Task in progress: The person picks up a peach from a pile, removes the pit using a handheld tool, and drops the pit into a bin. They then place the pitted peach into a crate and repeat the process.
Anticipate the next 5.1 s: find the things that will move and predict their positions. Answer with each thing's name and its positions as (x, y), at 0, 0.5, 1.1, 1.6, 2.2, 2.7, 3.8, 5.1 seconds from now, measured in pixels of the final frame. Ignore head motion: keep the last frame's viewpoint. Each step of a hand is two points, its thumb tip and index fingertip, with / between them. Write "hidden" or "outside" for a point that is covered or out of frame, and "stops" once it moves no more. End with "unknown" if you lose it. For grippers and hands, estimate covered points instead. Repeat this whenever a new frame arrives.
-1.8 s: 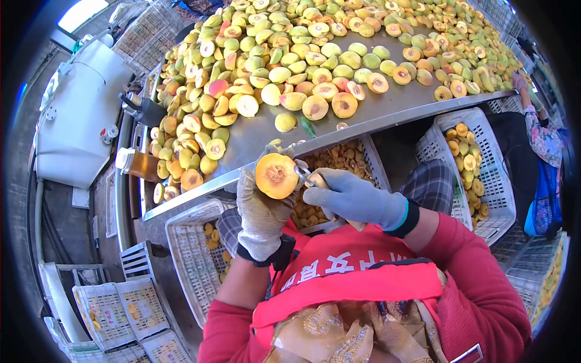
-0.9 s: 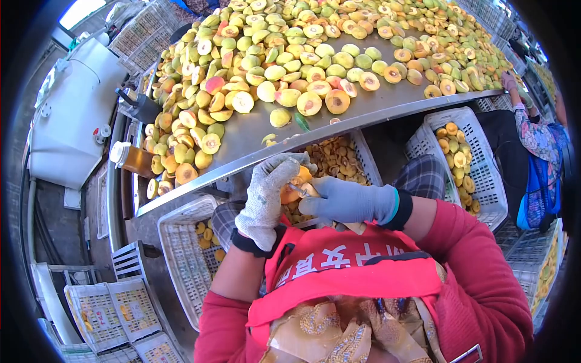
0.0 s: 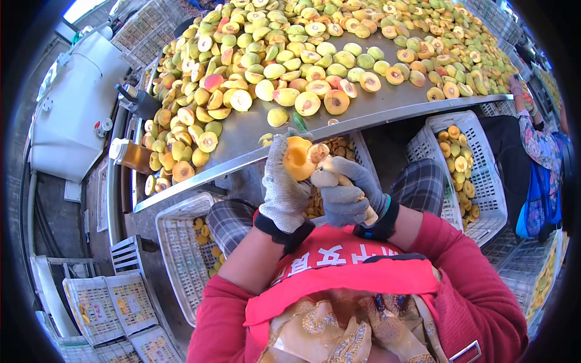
wooden-handled pitting tool: (345, 182) (350, 179) (327, 188) (323, 192) (325, 202) (315, 197) (319, 217) (325, 214)
orange peach half: (298, 158) (182, 237) hidden hidden hidden hidden hidden hidden
yellow-green peach half: (208, 142) (208, 142) (227, 140) (293, 165) (284, 177) (290, 183) (291, 185) (299, 186)
left hand: (273, 139)/(295, 138) (182, 199)/(170, 189) (230, 139)/(224, 131) (274, 170)/(280, 150) (261, 170)/(276, 160) (266, 172)/(281, 160) (282, 167)/(292, 158) (291, 157)/(308, 162)
right hand: (335, 158)/(337, 179) (345, 154)/(334, 163) (317, 170)/(318, 195) (308, 165)/(303, 184) (307, 189)/(310, 201) (299, 198)/(304, 195) (296, 213)/(301, 219) (304, 217)/(312, 219)

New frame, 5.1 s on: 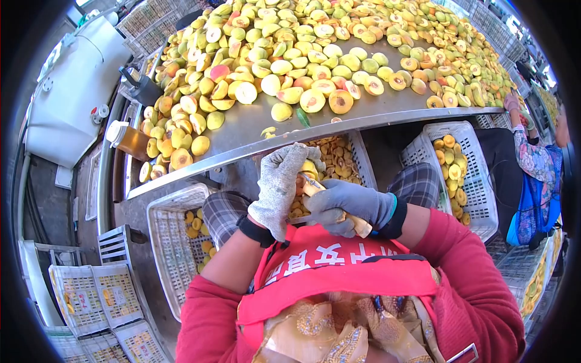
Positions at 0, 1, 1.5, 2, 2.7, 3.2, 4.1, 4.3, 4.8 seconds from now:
wooden-handled pitting tool: (332, 203) (339, 178) (335, 189) (311, 172) (306, 192) (321, 204) (367, 169) (346, 176) (338, 178)
yellow-green peach half: (307, 174) (181, 220) hidden hidden hidden hidden hidden hidden hidden
yellow peach half: (201, 145) (201, 145) (217, 140) (254, 147) (281, 164) (291, 168) hidden hidden hidden
orange peach half with red blush: (181, 160) (181, 160) (181, 160) (181, 160) (181, 160) (181, 160) (181, 160) (181, 160) (211, 139)
left hand: (301, 145)/(316, 153) (180, 164)/(173, 160) (225, 147)/(212, 132) (226, 139)/(250, 125) (266, 155)/(282, 141) (284, 157)/(304, 148) (181, 195)/(172, 188) (174, 159)/(161, 150) (214, 139)/(206, 131)
right hand: (311, 205)/(319, 208) (338, 147)/(334, 184) (332, 157)/(325, 191) (292, 168)/(295, 175) (283, 194)/(285, 197) (296, 190)/(304, 211) (364, 141)/(358, 163) (338, 150)/(333, 172) (329, 159)/(325, 181)

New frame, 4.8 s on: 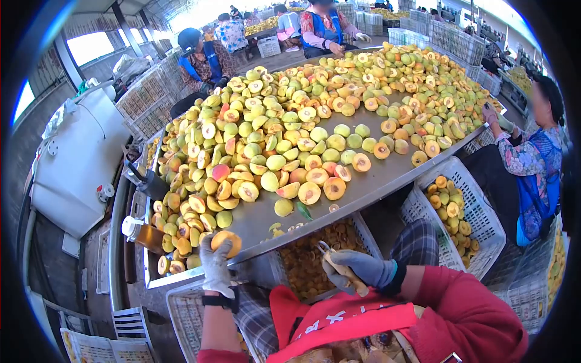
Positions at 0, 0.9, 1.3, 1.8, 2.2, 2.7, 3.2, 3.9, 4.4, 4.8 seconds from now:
wooden-handled pitting tool: (341, 269) (329, 279) (329, 285) (327, 288) (331, 291) (343, 279) (362, 254) (352, 261) (325, 265) (327, 270)
orange peach half with red blush: (226, 243) (295, 269) (299, 270) (304, 272) (309, 273) (316, 254) (248, 277) hidden hidden hidden
small yellow peach half: (208, 222) (208, 222) (208, 222) (208, 222) (208, 222) (208, 222) (208, 222) (221, 237) (295, 260) (302, 268)
left hand: (228, 242)/(220, 235) (269, 266)/(284, 248) (293, 266)/(296, 253) (309, 269)/(305, 253) (315, 266)/(316, 250) (300, 243)/(317, 236) (235, 270)/(241, 258) (231, 242)/(220, 231) (291, 260)/(308, 247) (284, 258)/(300, 248)
right hand: (331, 255)/(331, 272) (315, 279)/(312, 279) (309, 282)/(305, 287) (311, 291)/(319, 298) (312, 294)/(323, 300) (330, 260)/(335, 281) (357, 228)/(356, 250) (348, 240)/(346, 259) (319, 244)/(310, 262) (316, 278)/(312, 260)

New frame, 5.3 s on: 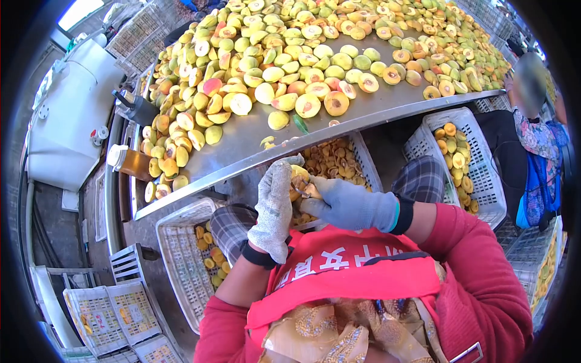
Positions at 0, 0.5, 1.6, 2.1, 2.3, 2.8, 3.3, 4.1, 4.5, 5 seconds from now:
wooden-handled pitting tool: (321, 198) (338, 216) (362, 161) (373, 159) (363, 161) (345, 171) (359, 161) (344, 165) (342, 166) (341, 171)
green-skinned peach half: (278, 120) (278, 120) (278, 120) (284, 115) (303, 124) (313, 153) (305, 145) (317, 160) stops
left hand: (280, 165)/(296, 159) (298, 164)/(311, 162) (205, 171)/(196, 157) (300, 119)/(287, 112) (307, 126)/(308, 109) (304, 139)/(312, 130) (288, 140)/(306, 128) (316, 148)/(320, 142) (307, 144)/(317, 140) (315, 142)/(321, 141)
right hand: (305, 205)/(303, 190) (309, 203)/(316, 223) (349, 142)/(349, 157) (361, 141)/(360, 154) (350, 145)/(347, 161) (332, 163)/(323, 169) (347, 152)/(343, 160) (335, 169)/(329, 155) (334, 170)/(330, 153) (332, 174)/(325, 161)

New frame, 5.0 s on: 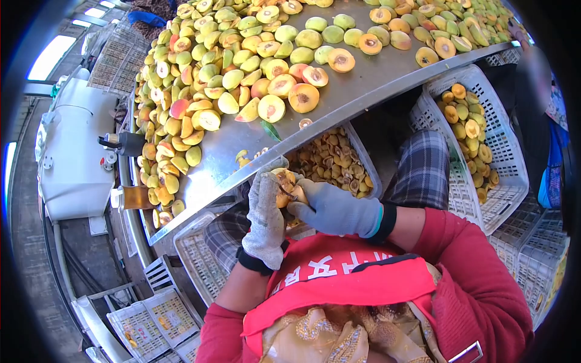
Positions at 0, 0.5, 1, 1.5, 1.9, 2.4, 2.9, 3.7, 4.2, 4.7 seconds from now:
wooden-handled pitting tool: (303, 197) (316, 209) (316, 209) (327, 212) (325, 210) (332, 207) (333, 191) (342, 174) (328, 180) (316, 185)
green-skinned peach half: (283, 186) (288, 184) (294, 184) (292, 187) (289, 185) (270, 187) (184, 255) hidden hidden hidden
yellow peach half with reddish center: (271, 108) (271, 108) (271, 108) (271, 108) (271, 108) (271, 108) (271, 108) (279, 127) (296, 175) (290, 177)
left hand: (262, 176)/(278, 161) (279, 170)/(292, 164) (298, 175)/(304, 171) (279, 176)/(301, 164) (266, 171)/(298, 159) (245, 166)/(277, 152) (173, 239)/(159, 231) (292, 147)/(288, 110) (288, 189)/(294, 152) (287, 187)/(286, 159)
right hand: (289, 206)/(285, 186) (293, 211)/(296, 217) (298, 214)/(304, 216) (298, 207)/(307, 217) (301, 196)/(305, 215) (318, 188)/(321, 210) (324, 152)/(315, 182) (333, 141)/(327, 165) (305, 174)/(298, 164) (299, 195)/(299, 171)

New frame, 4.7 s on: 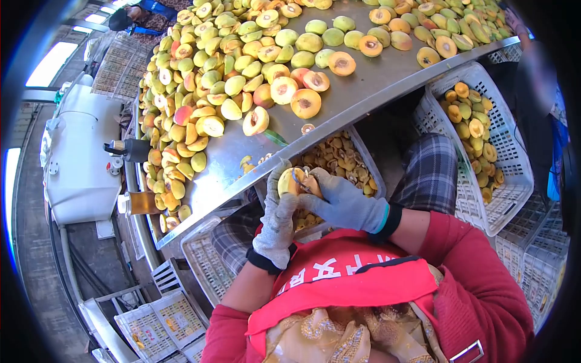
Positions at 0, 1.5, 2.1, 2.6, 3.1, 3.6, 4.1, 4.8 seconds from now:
wooden-handled pitting tool: (318, 191) (324, 209) (316, 239) (279, 239) (277, 245) (288, 249) (288, 270) (284, 263)
yellow peach half with reddish center: (292, 184) (297, 184) (273, 217) (246, 234) (259, 240) (268, 230) (254, 243) (255, 232)
left hand: (289, 195)/(288, 166) (304, 183)/(294, 166) (292, 210)/(278, 192) (257, 230)/(246, 214) (261, 234)/(262, 220) (267, 221)/(267, 205) (251, 244)/(254, 219) (235, 235)/(248, 206)
right hand: (301, 202)/(302, 178) (310, 223)/(301, 218) (294, 243)/(289, 238) (270, 256)/(268, 242) (279, 262)/(275, 250) (277, 264)/(278, 254) (270, 279)/(276, 275) (265, 273)/(262, 260)

